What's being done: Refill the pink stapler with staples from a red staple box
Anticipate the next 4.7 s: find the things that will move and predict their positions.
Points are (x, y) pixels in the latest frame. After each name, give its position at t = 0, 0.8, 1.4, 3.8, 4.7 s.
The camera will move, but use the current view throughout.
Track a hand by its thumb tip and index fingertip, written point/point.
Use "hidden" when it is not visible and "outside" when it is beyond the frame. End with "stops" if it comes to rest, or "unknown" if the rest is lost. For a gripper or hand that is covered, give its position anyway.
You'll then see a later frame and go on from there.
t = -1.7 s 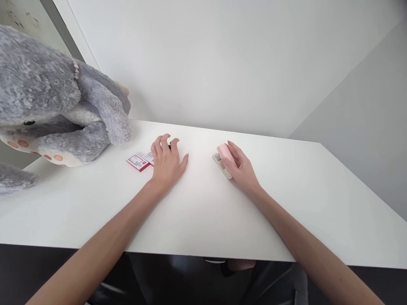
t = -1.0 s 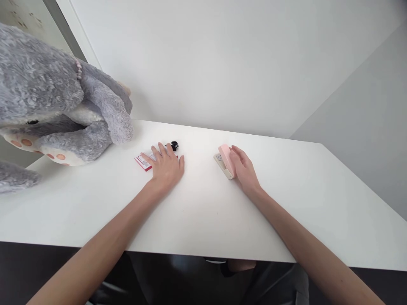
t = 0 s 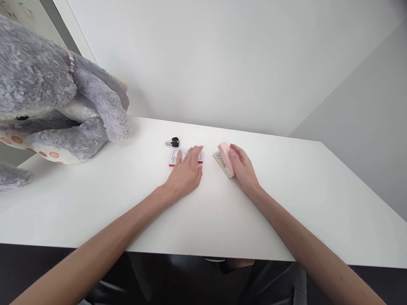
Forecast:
pink stapler: (225, 159) (225, 159) (224, 159) hidden (217, 163)
red and white staple box: (176, 158) (199, 165) (198, 165) (194, 164) (188, 162)
red and white staple box: (197, 157) (214, 159) (209, 169) stops
left hand: (199, 166)/(203, 149) (208, 174)/(205, 154) (211, 175)/(201, 159) (192, 160)/(201, 150) (189, 149)/(191, 159)

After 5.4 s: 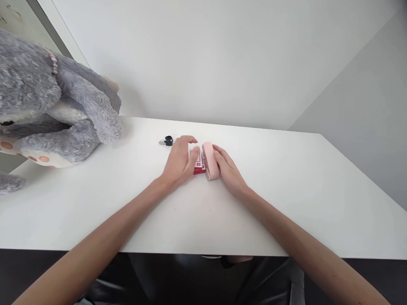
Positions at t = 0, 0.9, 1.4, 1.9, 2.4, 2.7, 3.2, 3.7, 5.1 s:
black-headed keys: (167, 141) (167, 141) (167, 141) (167, 141) (167, 141) (167, 141) (185, 148) (196, 150) hidden
left hand: (195, 148)/(197, 145) (202, 172)/(198, 146) (203, 173)/(199, 150) (203, 178)/(202, 153) (202, 175)/(201, 149) (175, 148)/(172, 134) (177, 159)/(188, 142) (184, 160)/(197, 150) (165, 151)/(167, 140)
right hand: (215, 150)/(210, 145) (210, 156)/(212, 149) (209, 155)/(212, 149) (209, 158)/(213, 149) (208, 159)/(214, 148) (208, 158)/(214, 148) (208, 158)/(214, 148) (207, 158)/(213, 149) (184, 170)/(181, 165)

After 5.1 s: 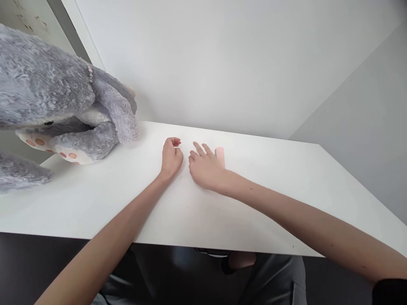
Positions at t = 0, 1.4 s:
pink stapler: (220, 161) (286, 163)
right hand: (194, 171)/(191, 166) (256, 176)/(247, 163)

